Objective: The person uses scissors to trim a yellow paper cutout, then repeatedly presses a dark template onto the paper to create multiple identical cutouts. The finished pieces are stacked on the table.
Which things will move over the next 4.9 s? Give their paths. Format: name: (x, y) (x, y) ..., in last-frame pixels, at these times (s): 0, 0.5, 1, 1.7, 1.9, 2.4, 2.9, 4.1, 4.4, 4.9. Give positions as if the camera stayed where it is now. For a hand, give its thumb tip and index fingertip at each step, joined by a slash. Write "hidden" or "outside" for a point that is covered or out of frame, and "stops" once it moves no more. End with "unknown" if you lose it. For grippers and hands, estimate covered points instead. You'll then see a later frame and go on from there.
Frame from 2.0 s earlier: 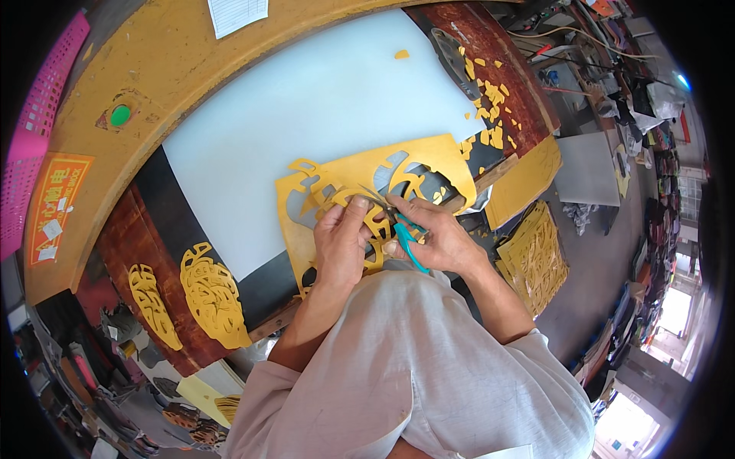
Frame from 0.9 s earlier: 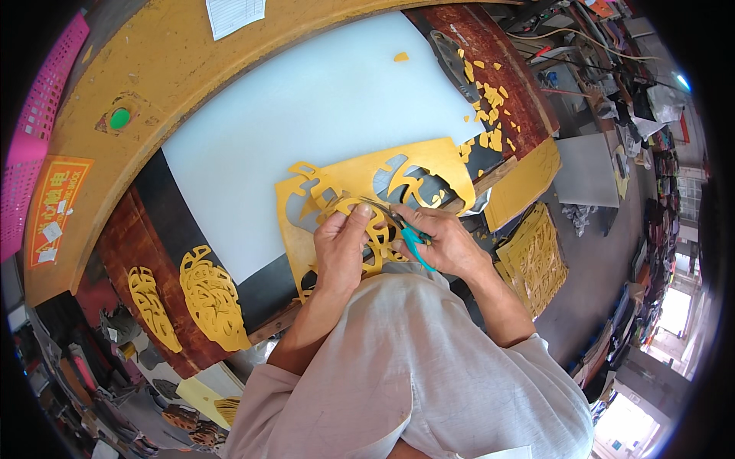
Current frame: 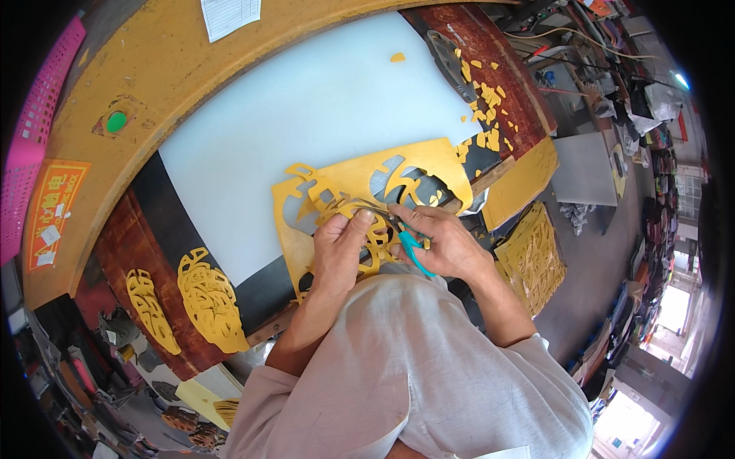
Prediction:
teal-handled scissors: (404, 234) (405, 233) (404, 235) (411, 227) (417, 212) (411, 212) (454, 92) outside stops
yellow lattice cutout piece: (367, 227) (366, 227) (366, 228) (367, 227) (367, 229) (367, 228) (336, 223) (300, 228) (293, 232) (276, 275)
fully punched yellow sheet: (367, 187) (367, 187) (367, 187) (367, 187) (367, 187) (367, 187) (367, 187) (367, 187) (325, 239) (308, 259)
left hand: (365, 210)/(374, 212) (368, 212)/(374, 211) (367, 211)/(373, 210) (367, 214)/(373, 214) (363, 209)/(368, 209) (362, 212)/(368, 212) (339, 228)/(345, 223) (274, 249)/(271, 244) (269, 251)/(275, 248) (236, 273)/(245, 257)
right hand: (398, 249)/(394, 206) (396, 251)/(392, 208) (397, 254)/(395, 207) (394, 240)/(395, 201) (400, 226)/(404, 196) (397, 233)/(399, 203) (465, 117)/(434, 84) (343, 231)/(348, 227) (332, 243)/(332, 231) (329, 283)/(328, 276)

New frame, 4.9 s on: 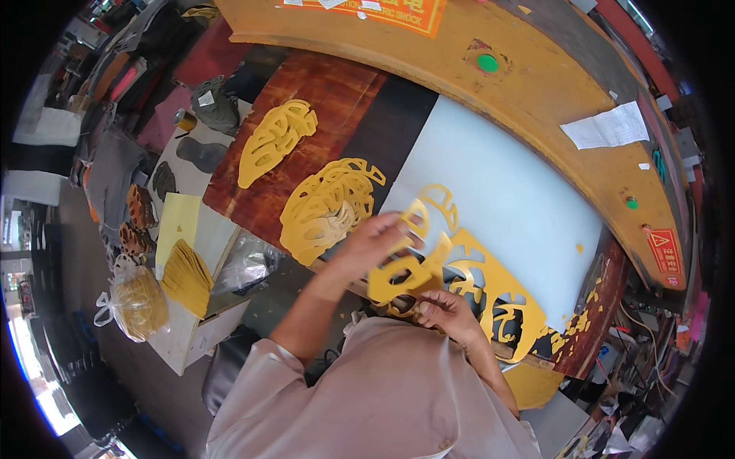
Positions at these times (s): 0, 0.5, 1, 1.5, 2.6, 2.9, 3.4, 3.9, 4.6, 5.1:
yellow lattice cutout piece: (408, 258) (374, 256) (413, 278) (379, 271) hidden hidden hidden hidden hidden hidden
fully punched yellow sheet: (473, 287) (474, 290) (486, 299) (451, 296) (449, 305) (445, 330) (450, 445) outside outside outside
left hand: (404, 226)/(415, 225) (390, 222)/(410, 237) (381, 258)/(413, 272) (381, 264)/(399, 259) (414, 280)/(412, 282) (405, 326)/(399, 326) outside unknown
right hand: (421, 304)/(418, 299) (448, 272)/(428, 257) (449, 262)/(444, 261) (445, 252)/(444, 243) (519, 334)/(540, 324) (489, 385)/(492, 375) outside unknown

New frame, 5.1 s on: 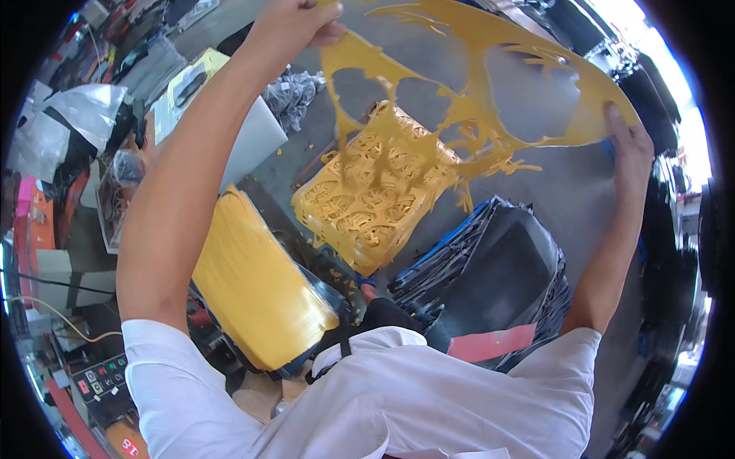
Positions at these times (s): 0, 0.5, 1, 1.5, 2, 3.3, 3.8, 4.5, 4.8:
fully punched yellow sheet: (465, 103) (385, 159) (363, 199) stops
partly punched yellow sheet: (258, 281) (258, 281) (258, 281) (263, 304) (261, 300) (331, 423) (379, 444) outside outside
left hand: (334, 11)/(333, 17) (275, 181)/(276, 171) (328, 397)/(331, 402) (289, 354)/(294, 356) (254, 340)/(262, 340) outside outside outside outside
right hand: (608, 106)/(605, 102) (393, 251)/(392, 244) (354, 285)/(359, 286) (329, 295)/(334, 291) (326, 291)/(335, 292) outside outside outside outside

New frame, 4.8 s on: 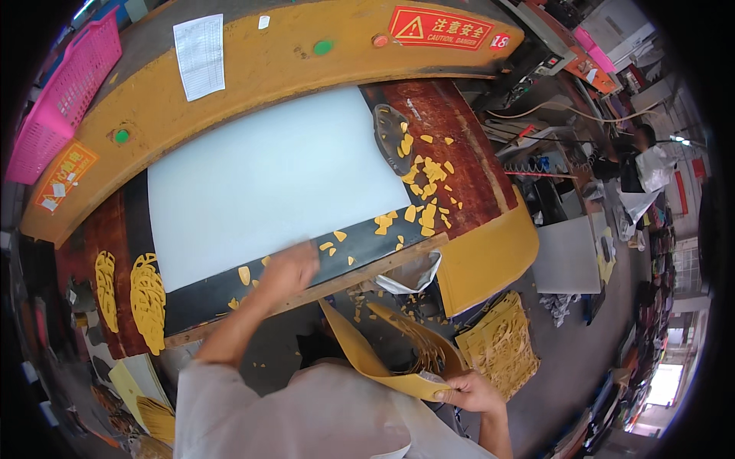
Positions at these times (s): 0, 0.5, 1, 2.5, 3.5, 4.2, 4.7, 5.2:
partly punched yellow sheet: (390, 356) (437, 328) (341, 210) (267, 166) (257, 180) (245, 213) (250, 214) (251, 213)
dark metal cutting die: (393, 139) (393, 139) hidden (392, 125) (437, 141) (400, 167) (272, 200) (285, 237)
left hand: (311, 261)/(310, 247) (332, 343)/(338, 331) (178, 297)/(191, 282) (204, 248)/(194, 230) (204, 249)/(196, 230) (218, 249)/(205, 227) (228, 258)/(222, 233) (232, 258)/(230, 242)
right hand: (437, 397)/(439, 395) (538, 409)/(534, 386) (571, 181)/(552, 162) (379, 146)/(398, 129) (465, 137)/(434, 137) (444, 183)/(403, 155) (321, 215)/(296, 170) (342, 247)/(309, 208)

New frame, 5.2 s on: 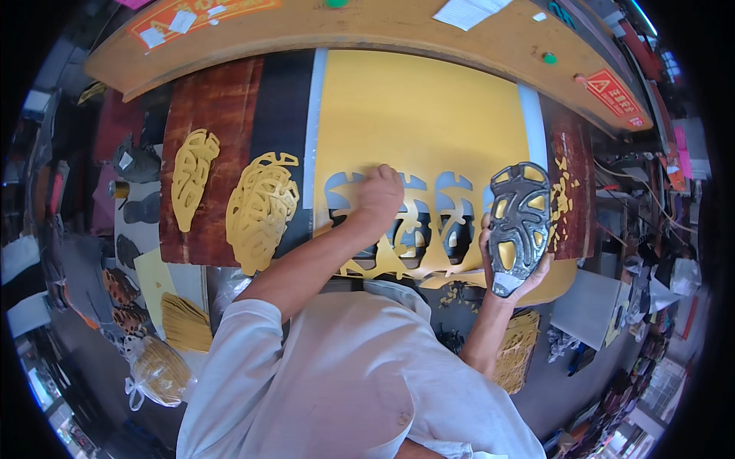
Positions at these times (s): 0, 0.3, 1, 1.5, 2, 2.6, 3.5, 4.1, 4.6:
partly punched yellow sheet: (419, 161) (431, 168) (470, 156) (531, 157) (443, 197) (627, 284) (438, 200) (456, 161) (447, 170)
dark metal cutting die: (518, 226) (549, 244) (587, 221) stops
left hand: (381, 194)/(384, 178) (387, 196)/(389, 182) (505, 231)/(491, 232) (486, 224)/(486, 229) (547, 322)/(538, 312) outside (329, 255)/(331, 264) (351, 180)/(346, 153) (361, 200)/(353, 173)
right hand: (552, 255)/(526, 206) (569, 268)/(553, 232) (572, 225)/(580, 220) (542, 171)/(545, 162) (559, 178)/(539, 177) (703, 217)/(694, 192) (527, 244)/(525, 243) (571, 212)/(577, 212) (576, 221)/(586, 220)

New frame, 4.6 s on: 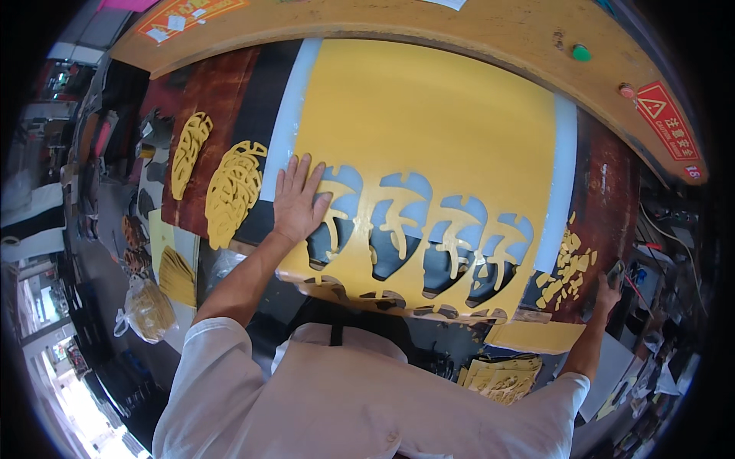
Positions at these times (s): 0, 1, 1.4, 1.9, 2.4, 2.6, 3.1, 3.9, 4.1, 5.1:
partly punched yellow sheet: (419, 178) (400, 157) (406, 158) (404, 167) (405, 165) (405, 165) (405, 165) (409, 116) (420, 104) (406, 102)
dark metal cutting die: (613, 281) (315, 137) (323, 139) (334, 151) (338, 151) (335, 149) (333, 145) hidden hidden hidden
sliding press table with white cutting board: (419, 149) (419, 149) (419, 149) (419, 149) (419, 149) (419, 149) (419, 149) (417, 102) (433, 97) (414, 95)
left hand: (325, 198)/(320, 168) (325, 195)/(306, 155) (328, 196)/(311, 154) (322, 192)/(307, 155) (321, 194)/(309, 158) (321, 195)/(310, 158) (318, 190)/(307, 156) (326, 130)/(319, 115) (331, 102)/(325, 89) (335, 118)/(326, 105)
right hand: (602, 272)/(615, 274) (332, 173)/(338, 140) (330, 176)/(338, 147) (357, 154)/(374, 135) (361, 167)/(373, 150) (356, 171)/(369, 147) (356, 167)/(367, 148) (474, 139)/(483, 134) (562, 126)/(586, 135) (443, 131)/(468, 111)

